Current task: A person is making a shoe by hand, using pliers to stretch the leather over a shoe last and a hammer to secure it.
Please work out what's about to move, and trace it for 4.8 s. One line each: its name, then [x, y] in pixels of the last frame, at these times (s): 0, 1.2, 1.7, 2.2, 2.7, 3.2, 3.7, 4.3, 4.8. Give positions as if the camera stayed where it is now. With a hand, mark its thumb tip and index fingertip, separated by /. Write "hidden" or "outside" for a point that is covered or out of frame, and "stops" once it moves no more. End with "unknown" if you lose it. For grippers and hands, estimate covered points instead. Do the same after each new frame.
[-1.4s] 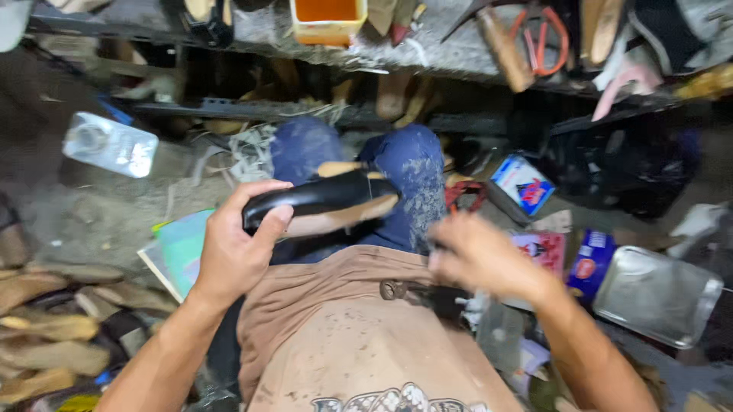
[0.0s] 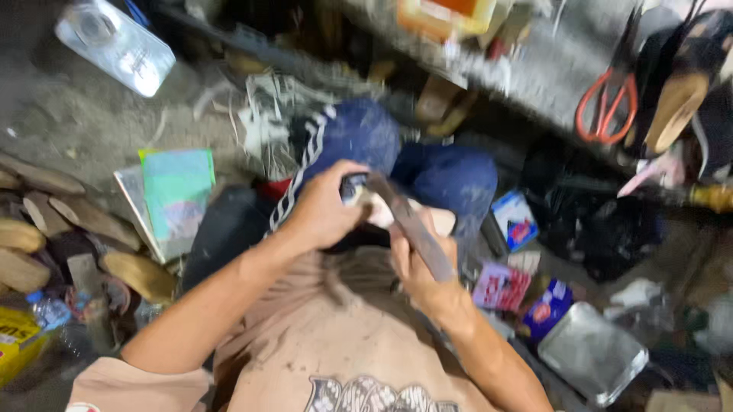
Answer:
black leather shoe on wooden last: [389, 208] [395, 199] [413, 186] [403, 204] [403, 232] [412, 194] [437, 207] [406, 212] [403, 219]
wooden-handled cobbler's hammer: [417, 235] [456, 216] [593, 99] [613, 121] stops
dark metal pliers: [427, 309] [427, 309] [427, 309] [427, 309] [418, 303] [499, 299] [483, 268] [492, 262] [475, 267]
left hand: [374, 212]/[369, 173] [382, 205]/[374, 167] [418, 195]/[406, 148] [398, 222]/[411, 185] [388, 258]/[414, 216] [423, 216]/[417, 171] [465, 184]/[456, 185] [426, 235]/[446, 205] [429, 245]/[451, 212]
right hand: [396, 227]/[398, 237] [399, 208]/[401, 199] [565, 110]/[579, 96] [503, 216]/[507, 199] [417, 309]/[427, 311] [512, 299]/[452, 281] [456, 285]/[447, 309] [472, 284]/[453, 285] [460, 292]/[460, 271]

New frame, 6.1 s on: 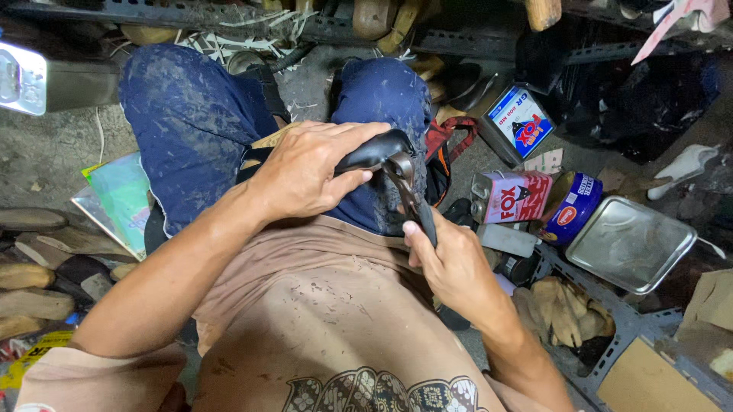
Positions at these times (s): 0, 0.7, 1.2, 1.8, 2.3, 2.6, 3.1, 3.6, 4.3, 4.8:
black leather shoe on wooden last: [326, 162] [325, 167] [322, 168] [341, 148] [323, 160] [295, 164] [284, 202] [232, 268] [275, 164] [280, 164]
dark metal pliers: [412, 201] [406, 210] [408, 209] [412, 194] [487, 263] [407, 237] [393, 224] [405, 218] stops
left hand: [366, 181]/[388, 134] [365, 192]/[391, 148] [391, 170]/[382, 144] [379, 161]/[373, 140] [334, 186]/[344, 128] [214, 129]/[336, 158] [264, 230]/[309, 172] [70, 279]/[139, 98] [208, 149]/[289, 117] [219, 146]/[292, 121]
right hand: [412, 229]/[409, 250] [406, 229]/[408, 239] [405, 221]/[401, 224] [405, 209]/[406, 169] [510, 236]/[464, 193] [406, 211]/[387, 200] [406, 192]/[388, 186] [409, 189]/[388, 188] [413, 187]/[393, 182] [413, 188]/[393, 184]

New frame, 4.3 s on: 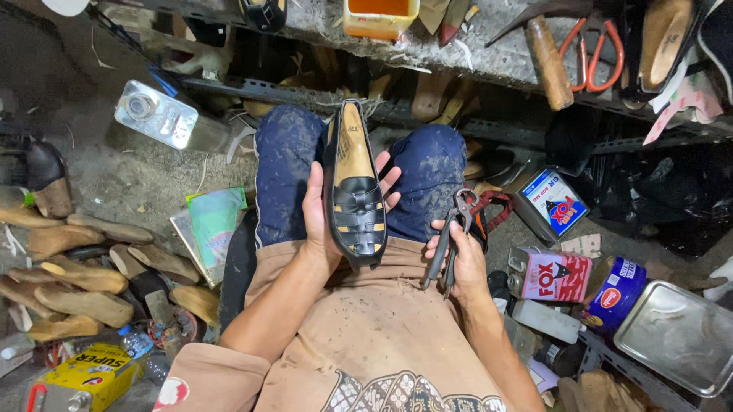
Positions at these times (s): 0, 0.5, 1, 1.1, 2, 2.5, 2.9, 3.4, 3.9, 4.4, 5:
black leather shoe on wooden last: [354, 185] [356, 187] [322, 165] [334, 199] [346, 212] [382, 174] [379, 176] [374, 176] [376, 173] [383, 162] [378, 169]
dark metal pliers: [451, 236] [450, 237] [452, 229] [449, 236] [453, 237] [446, 232] [457, 203] [449, 215] [438, 215] [436, 197] [435, 211]
left hand: [313, 168]/[370, 154] [318, 169]/[370, 158] [295, 193]/[356, 172] [267, 186]/[330, 154] [334, 238]/[365, 203] [379, 204]/[381, 154] [397, 202]/[406, 156] [399, 198]/[406, 157] [394, 205]/[406, 160] [399, 187]/[411, 147] [412, 183]/[414, 151]
right hand: [453, 231]/[435, 228] [454, 231]/[435, 229] [455, 222]/[437, 222] [452, 230]/[433, 230] [453, 230]/[437, 230] [445, 250]/[443, 232] [474, 236]/[472, 197] [458, 242]/[456, 214] [440, 244]/[444, 224] [435, 211]/[432, 204] [440, 225]/[441, 223]

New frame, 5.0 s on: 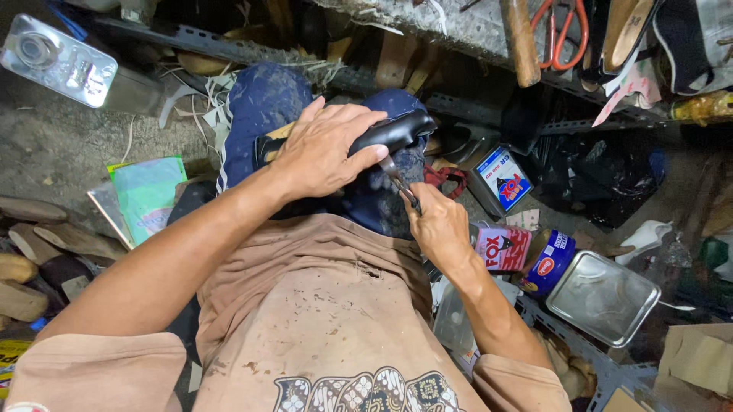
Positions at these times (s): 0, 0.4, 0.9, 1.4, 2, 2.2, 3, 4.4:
black leather shoe on wooden last: [346, 140] [348, 148] [347, 150] [342, 155] [349, 146] [344, 150] [345, 153] [354, 153]
dark metal pliers: [403, 188] [410, 178] [405, 180] [428, 194] [431, 182] [430, 197] [430, 186] [430, 184]
left hand: [384, 157]/[385, 122] [379, 137]/[384, 121] [373, 152]/[393, 121] [379, 180]/[388, 143] [381, 162]/[390, 130] [385, 176]/[393, 142] [388, 167]/[395, 136] [401, 162]/[404, 137]
right hand: [408, 202]/[409, 200] [412, 206]/[424, 154] [404, 199]/[414, 157] [445, 222]/[435, 184] [446, 195]/[442, 179] [440, 216]/[439, 203] [440, 201]/[433, 191] [441, 203]/[440, 206]

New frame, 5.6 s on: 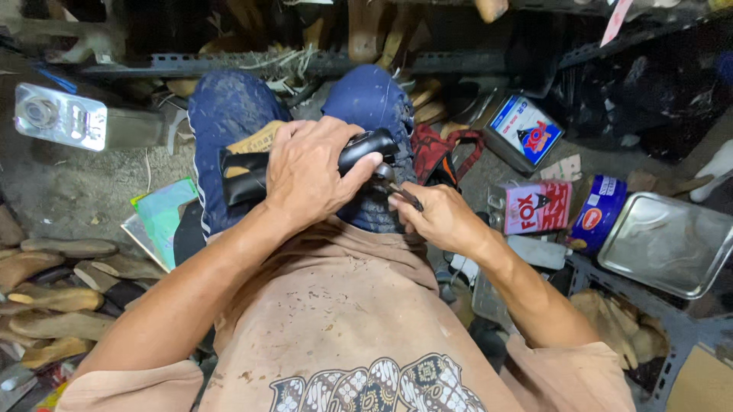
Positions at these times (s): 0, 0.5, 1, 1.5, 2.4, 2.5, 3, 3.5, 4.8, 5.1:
black leather shoe on wooden last: [309, 162] [307, 151] [311, 152] [306, 159] [308, 160] [303, 157] [306, 154] [309, 161] [303, 177] [316, 197]
wooden-handled cobbler's hammer: [490, 9] outside [474, 136] [417, 158] [386, 156] [396, 166] [416, 147] [458, 148] [449, 177] [502, 170]
dark metal pliers: [402, 193] [388, 264] stops
left hand: [377, 166]/[363, 139] [370, 144]/[353, 128] [351, 150]/[357, 111] [340, 157]/[353, 110] [338, 158]/[350, 119] [339, 158]/[348, 121] [336, 154]/[350, 108] [340, 187]/[340, 140] [351, 192]/[345, 147] [329, 226]/[319, 177]
right hand: [392, 204]/[403, 223] outside [436, 135]/[417, 165] [377, 140]/[391, 156] [362, 160]/[358, 138] [357, 162]/[358, 150] [389, 153]/[388, 161] [422, 158]/[415, 178] [410, 178]/[404, 175] [464, 174]/[458, 206]

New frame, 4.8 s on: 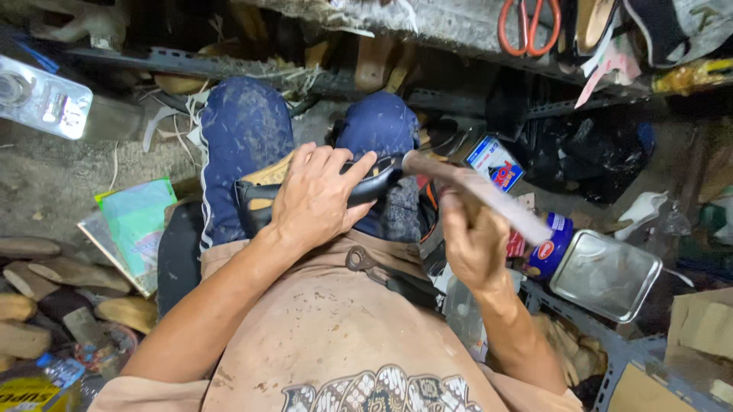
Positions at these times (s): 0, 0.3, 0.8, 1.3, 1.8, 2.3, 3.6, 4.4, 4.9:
black leather shoe on wooden last: [321, 187] [337, 207] [332, 161] [333, 161] [335, 162] [324, 175] [305, 163] [311, 163] [311, 172]
wooden-handled cobbler's hammer: [472, 199] [506, 197] [482, 196] [430, 164] [414, 160] [499, 35] [479, 15] stops
left hand: [372, 205]/[373, 162] [352, 236]/[353, 188] [338, 186]/[319, 154] [342, 187]/[321, 158] [334, 189]/[323, 158] [354, 246]/[354, 251] [239, 149]/[310, 133] [245, 149]/[316, 132] [247, 151]/[321, 134]
right hand: [444, 197]/[435, 194] [477, 197]/[467, 226] [466, 195]/[457, 221] [398, 148]/[401, 147] [395, 168]/[389, 146] [495, 54]/[502, 28] [376, 122]/[377, 112] [378, 121]/[378, 111] [395, 194]/[390, 189]

